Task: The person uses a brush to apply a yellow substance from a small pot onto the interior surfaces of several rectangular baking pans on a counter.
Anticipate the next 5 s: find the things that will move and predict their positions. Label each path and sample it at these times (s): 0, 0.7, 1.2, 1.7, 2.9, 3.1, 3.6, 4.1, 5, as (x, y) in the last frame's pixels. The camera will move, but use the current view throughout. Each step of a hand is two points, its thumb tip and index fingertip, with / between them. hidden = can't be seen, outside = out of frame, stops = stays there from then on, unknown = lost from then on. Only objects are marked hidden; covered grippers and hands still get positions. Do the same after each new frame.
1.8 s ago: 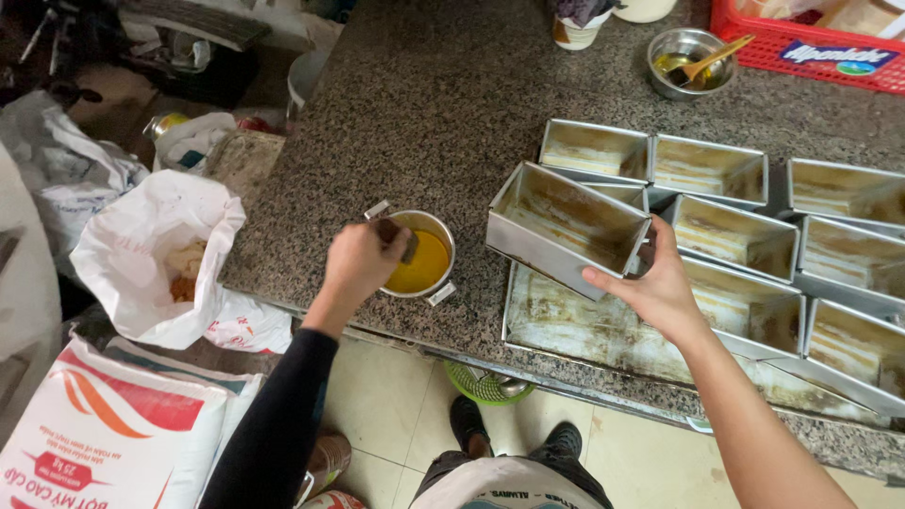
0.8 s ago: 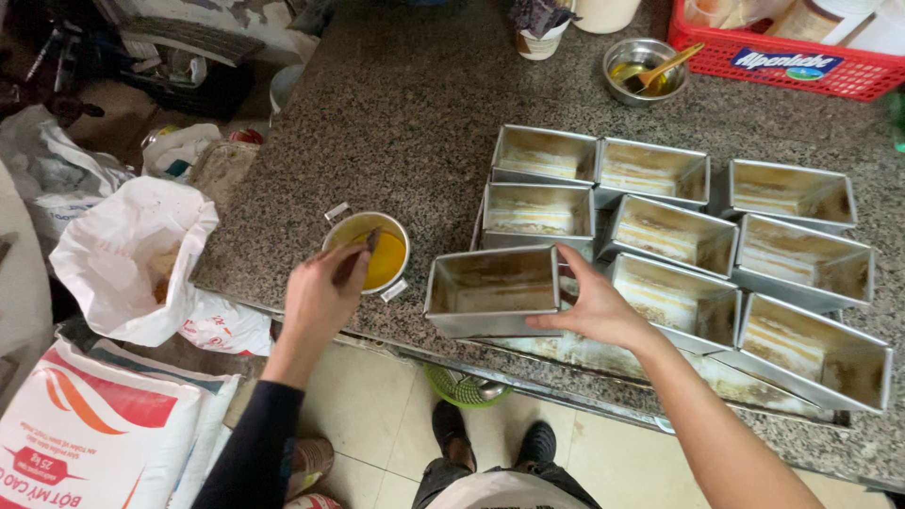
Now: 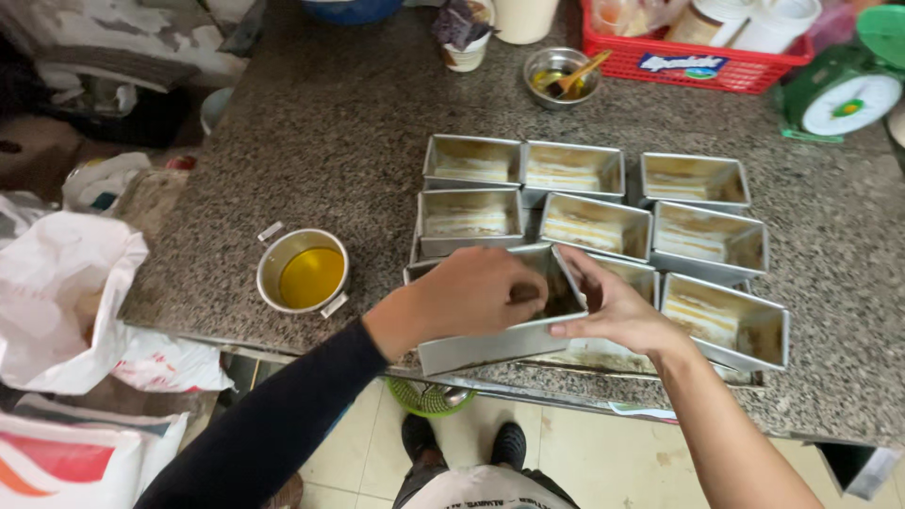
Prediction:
dark-handled pastry brush: (529, 293) (543, 259) (538, 246) (508, 247) (525, 283) (516, 267) (516, 278) (539, 287) (545, 214)
rectangular metal loaf pan: (495, 307) (519, 306) (532, 300) (529, 302) (565, 298) (579, 297) (573, 296) (590, 285) (546, 300)
left hand: (544, 305)/(543, 293) (567, 278)/(569, 272) (566, 265)/(561, 260) (534, 265)/(534, 266) (549, 299)/(554, 293) (543, 275)/(543, 270) (534, 293)/(535, 293) (535, 297)/(537, 296) (566, 226)/(563, 224)
right hand: (558, 338)/(558, 253) (579, 337)/(585, 248) (588, 330)/(594, 244) (586, 332)/(586, 244) (621, 334)/(623, 240) (635, 332)/(638, 239) (634, 331)/(630, 234) (634, 325)/(631, 215) (611, 333)/(596, 231)

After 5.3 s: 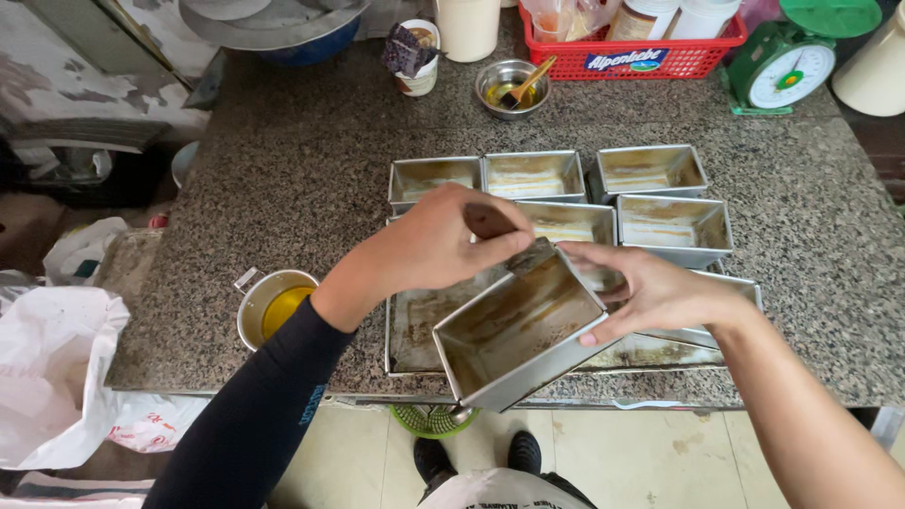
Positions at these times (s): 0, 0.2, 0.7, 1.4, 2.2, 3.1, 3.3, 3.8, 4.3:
dark-handled pastry brush: (503, 235) (465, 260) (484, 237) (477, 282) (500, 249) (500, 296) (477, 256) (481, 298) (457, 266)
rectangular metal loaf pan: (519, 325) (523, 320) (517, 312) (510, 302) (492, 305) (502, 303) (505, 297) (518, 294) (538, 289)
left hand: (519, 251)/(520, 247) (487, 281)/(468, 278) (512, 257)/(507, 258) (503, 286)/(497, 284) (524, 263)/(525, 257) (517, 296)/(517, 294) (501, 273)/(499, 271) (510, 302)/(509, 295) (487, 279)/(488, 277)
right hand: (589, 342)/(555, 244) (589, 337)/(558, 241) (584, 329)/(555, 235) (573, 327)/(557, 230) (555, 332)/(546, 241) (566, 327)/(551, 233) (568, 326)/(558, 235) (583, 321)/(567, 227) (609, 317)/(587, 224)

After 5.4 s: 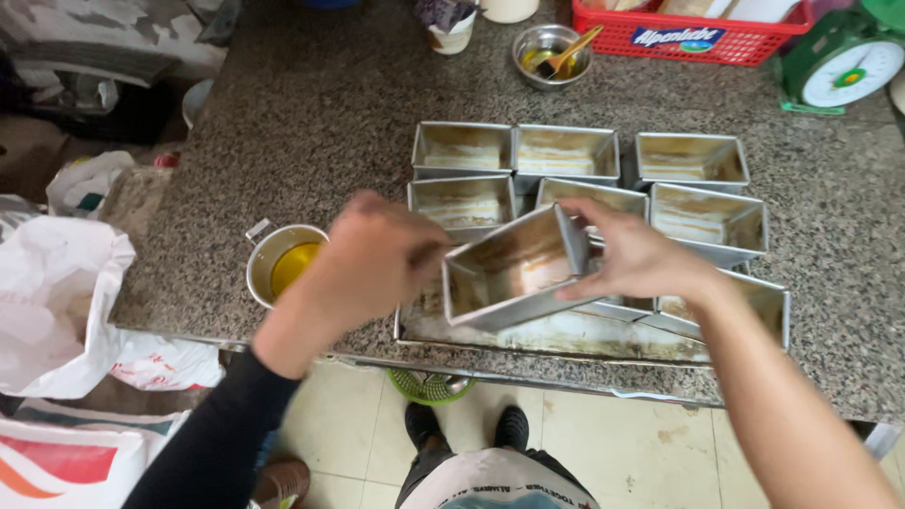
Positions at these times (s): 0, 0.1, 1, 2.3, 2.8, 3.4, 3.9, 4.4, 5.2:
dark-handled pastry brush: (426, 256) (374, 235) (360, 248) (320, 262) (269, 250) (391, 220) (473, 192) (479, 179) (464, 198)
rectangular metal loaf pan: (513, 267) (475, 268) (426, 291) stops
rectangular metal loaf pan: (462, 208) (462, 208) (462, 208) (406, 214) (410, 201) (404, 195) (462, 175) (482, 162) (455, 162)
left hand: (440, 257)/(442, 250) (396, 235)/(395, 229) (371, 253)/(375, 235) (334, 262)/(323, 273) (277, 249)/(278, 244) (389, 223)/(400, 203) (480, 179)/(479, 172) (492, 163)/(491, 155) (468, 183)/(466, 188)
right hand: (561, 303)/(555, 201) (523, 312)/(526, 205) (529, 262)/(537, 183) (458, 250)/(507, 179) (456, 240)/(509, 173) (458, 257)/(501, 172) (493, 254)/(553, 177) (502, 243)/(573, 168) (493, 239)/(552, 158)

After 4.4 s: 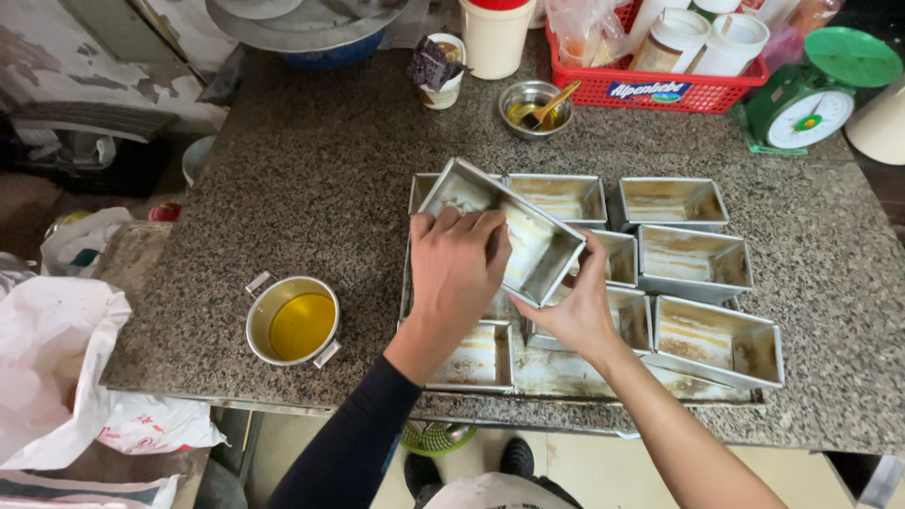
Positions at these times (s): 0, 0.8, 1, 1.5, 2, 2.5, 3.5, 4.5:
dark-handled pastry brush: (493, 243) (478, 259) (471, 253) (447, 251) (466, 256) (463, 240) (465, 257) (468, 263)
rectangular metal loaf pan: (499, 232) (480, 234) (485, 229) (484, 227) (478, 228) (476, 220) (482, 222) (479, 250)
left hand: (505, 228)/(504, 221) (481, 246)/(479, 250) (475, 241)/(471, 239) (460, 243)/(466, 240) (474, 247)/(485, 242) (464, 228)/(468, 233) (472, 247)/(484, 247) (470, 257)/(474, 254)
right hand: (512, 298)/(578, 226) (503, 294)/(559, 219) (504, 293)/(563, 219) (501, 290)/(563, 218) (495, 295)/(558, 219) (490, 291)/(558, 218) (496, 288)/(566, 216) (525, 307)/(541, 197)

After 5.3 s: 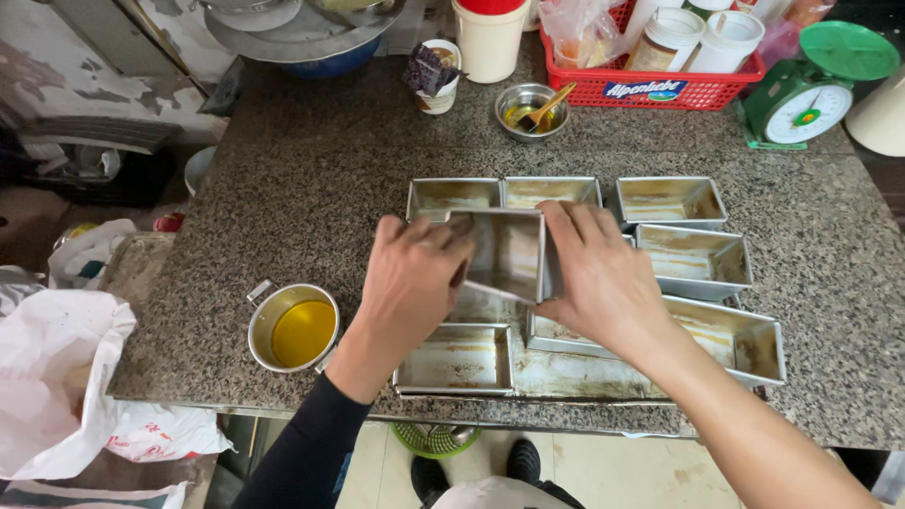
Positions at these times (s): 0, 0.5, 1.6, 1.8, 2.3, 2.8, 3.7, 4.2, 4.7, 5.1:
dark-handled pastry brush: (461, 264) (480, 245) (459, 235) (468, 229) (437, 233) (488, 217) (610, 265) (576, 263) (590, 299) (590, 294)
rectangular metal loaf pan: (495, 254) (476, 249) (510, 229) (485, 233) (509, 230) (517, 189) (570, 159) (570, 170) (549, 176) (561, 164)
left hand: (458, 263)/(468, 247) (476, 235)/(472, 244) (463, 238)/(461, 240) (474, 219)/(470, 224) (448, 221)/(445, 220) (501, 224)/(501, 196) (610, 299)/(637, 258) (575, 291)/(589, 238) (589, 331)/(595, 292) (584, 320)/(594, 294)
right hand: (540, 313)/(552, 205) (522, 311)/(542, 199) (543, 298)/(548, 191) (536, 303)/(543, 195) (540, 302)/(562, 185) (534, 260)/(606, 182) (573, 232)/(666, 225) (578, 237)/(666, 222) (582, 226)/(650, 219) (558, 233)/(651, 217)

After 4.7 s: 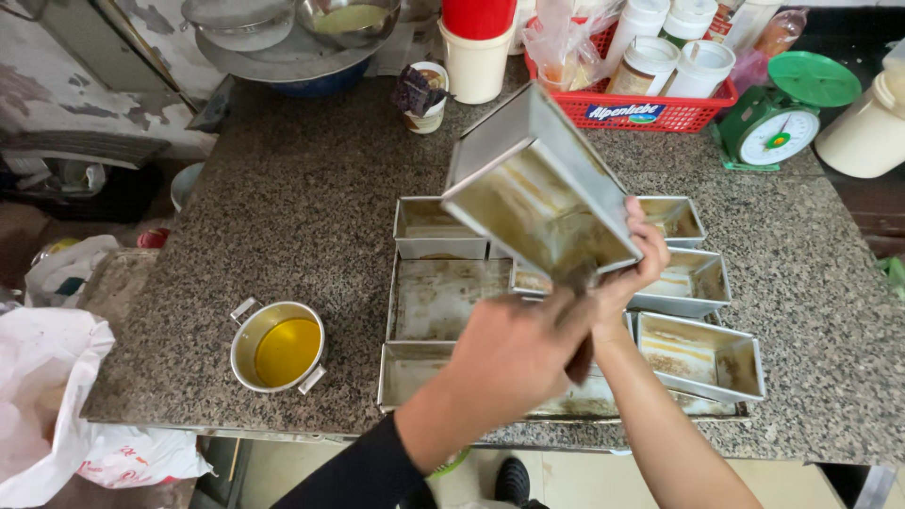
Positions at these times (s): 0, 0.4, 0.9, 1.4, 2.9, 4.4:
dark-handled pastry brush: (578, 314) (579, 309) (351, 298) (264, 333) (275, 346) (486, 287)
rectangular metal loaf pan: (540, 187) (553, 175) (492, 185) (391, 238) (383, 251) (471, 218)
left hand: (577, 346)/(583, 307) (572, 335)/(583, 309) (384, 279)/(384, 255) (271, 326)/(270, 325) (284, 343)/(283, 334) (483, 289)/(516, 264)
right hand: (572, 237)/(640, 233) (548, 244)/(641, 231) (486, 251)/(567, 202) (415, 298)/(459, 226) (418, 300)/(440, 222) (526, 281)/(547, 220)

